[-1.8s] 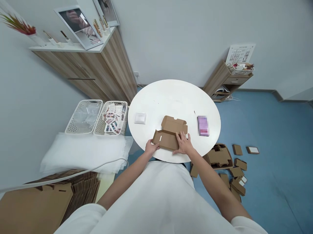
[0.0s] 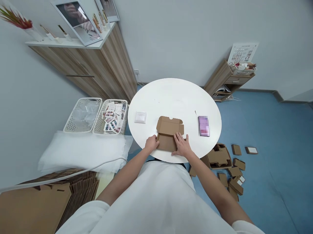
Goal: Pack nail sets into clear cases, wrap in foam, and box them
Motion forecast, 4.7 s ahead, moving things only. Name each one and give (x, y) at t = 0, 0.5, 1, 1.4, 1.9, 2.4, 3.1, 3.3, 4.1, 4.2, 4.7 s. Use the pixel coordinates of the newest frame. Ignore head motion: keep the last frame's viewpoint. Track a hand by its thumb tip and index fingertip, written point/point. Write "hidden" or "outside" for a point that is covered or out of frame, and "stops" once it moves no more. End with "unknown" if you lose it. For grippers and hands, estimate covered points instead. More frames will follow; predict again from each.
brown cardboard mailer box: (169, 135) (168, 134) (168, 134) (169, 134) (170, 134) (169, 133) (170, 133) (171, 134) (172, 134) (172, 134) (175, 127)
left hand: (158, 142)/(157, 141) (159, 142)/(156, 138) (164, 152)/(164, 133) (164, 151)/(164, 133) (165, 150)/(164, 132) (166, 150)/(164, 132) (158, 143)/(158, 142) (159, 144)/(160, 142) stops
right hand: (171, 154)/(174, 135) (171, 153)/(173, 134) (172, 151)/(174, 134) (186, 143)/(189, 138) (186, 142)/(184, 139) (179, 141)/(180, 139) (180, 144)/(182, 143) (181, 145)/(183, 143) (182, 145)/(183, 143) stops

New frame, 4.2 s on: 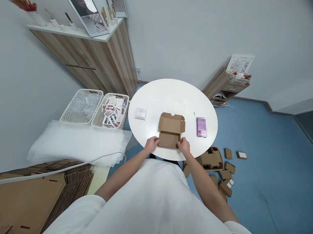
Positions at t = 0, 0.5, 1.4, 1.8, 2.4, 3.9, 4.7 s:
brown cardboard mailer box: (171, 133) (177, 122) stops
white foam-wrapped nail case: (141, 114) (141, 114) (141, 114) (141, 114) (141, 114) (144, 120) (165, 124)
left hand: (158, 141)/(159, 140) (159, 142)/(157, 139) (168, 140)/(163, 134) (161, 138)/(156, 133) (136, 120)/(132, 117) (141, 123)/(141, 120) (159, 129)/(158, 125)
right hand: (180, 143)/(181, 142) (182, 144)/(182, 142) (188, 139)/(186, 136) (184, 146)/(183, 142) (150, 124)/(151, 117) (149, 122)/(150, 120) (170, 128)/(171, 126)

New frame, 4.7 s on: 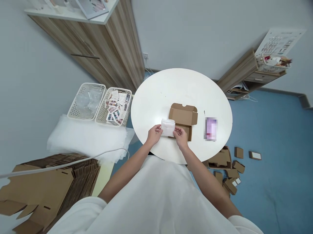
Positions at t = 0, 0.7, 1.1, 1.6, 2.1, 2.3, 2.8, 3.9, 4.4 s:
brown cardboard mailer box: (183, 122) (183, 122) (183, 122) (183, 122) (183, 122) (184, 122) (185, 120) (181, 128) (180, 129)
white foam-wrapped nail case: (168, 127) (185, 131) stops
left hand: (162, 130)/(162, 126) (176, 135)/(176, 130) (178, 138)/(177, 132) (172, 131)/(171, 127) (167, 112)/(166, 115) (168, 110)/(169, 114) (169, 110)/(174, 113) (163, 119)/(169, 121) (168, 122)/(170, 124)
right hand: (174, 131)/(175, 128) (187, 136)/(185, 132) (185, 138)/(183, 132) (195, 135)/(193, 131) (204, 121)/(198, 122) (205, 117)/(197, 118) (204, 118)/(197, 116) (199, 136)/(193, 126) (198, 137)/(192, 130)

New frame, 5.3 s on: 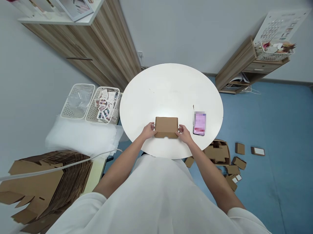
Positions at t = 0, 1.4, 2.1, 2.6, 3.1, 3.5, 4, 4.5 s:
brown cardboard mailer box: (166, 127) (167, 126) (167, 124) (167, 125) (167, 125) (167, 128) (165, 136) (165, 136)
left hand: (157, 131)/(154, 123) (155, 123)/(156, 120) (155, 126)/(155, 118) (154, 126)/(157, 120) (155, 122)/(155, 121) (155, 131)/(155, 125) (156, 141)/(152, 133) (156, 140)/(156, 132)
right hand: (176, 132)/(179, 125) (182, 126)/(180, 122) (182, 124)/(180, 121) (181, 124)/(179, 120) (180, 124)/(180, 123) (179, 132)/(178, 126) (174, 142)/(177, 136) (173, 145)/(175, 139)

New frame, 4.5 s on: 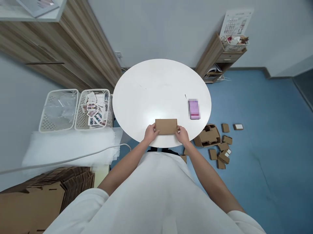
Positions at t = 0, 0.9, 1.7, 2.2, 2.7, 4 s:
brown cardboard mailer box: (166, 127) (177, 134) (251, 140) hidden hidden hidden
left hand: (159, 132)/(157, 124) (171, 137)/(167, 130) (239, 141)/(239, 132) (207, 132)/(204, 126) (148, 140)/(146, 135) (90, 127)/(91, 125)
right hand: (176, 133)/(176, 127) (187, 143)/(188, 137) (247, 153)/(253, 151) (224, 138)/(223, 133) (170, 138)/(168, 135) (103, 122)/(99, 123)

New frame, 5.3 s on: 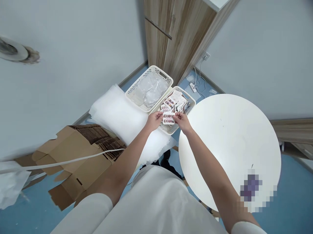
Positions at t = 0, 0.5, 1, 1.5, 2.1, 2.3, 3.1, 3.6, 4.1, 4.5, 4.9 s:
card of reddish press-on nails: (169, 118) (171, 122) (182, 130) (200, 148) (195, 138) (193, 133) (193, 128) (194, 127) (194, 127) (197, 128) (198, 129)
left hand: (163, 117)/(164, 115) (166, 120)/(166, 118) (177, 127)/(176, 126) (196, 148)/(195, 138) (189, 142)/(192, 131) (188, 136)/(192, 127) (187, 131)/(191, 121) (184, 135)/(187, 128) (184, 134)/(188, 127) (185, 135)/(188, 127) (180, 138)/(180, 129)
right hand: (173, 116)/(174, 117) (176, 124)/(177, 121) (184, 136)/(184, 130) (200, 155)/(204, 143) (196, 145)/(199, 135) (193, 140)/(196, 131) (194, 135)/(197, 127) (194, 139)/(194, 132) (194, 139)/(195, 132) (196, 139)/(197, 132) (196, 142)/(192, 138)

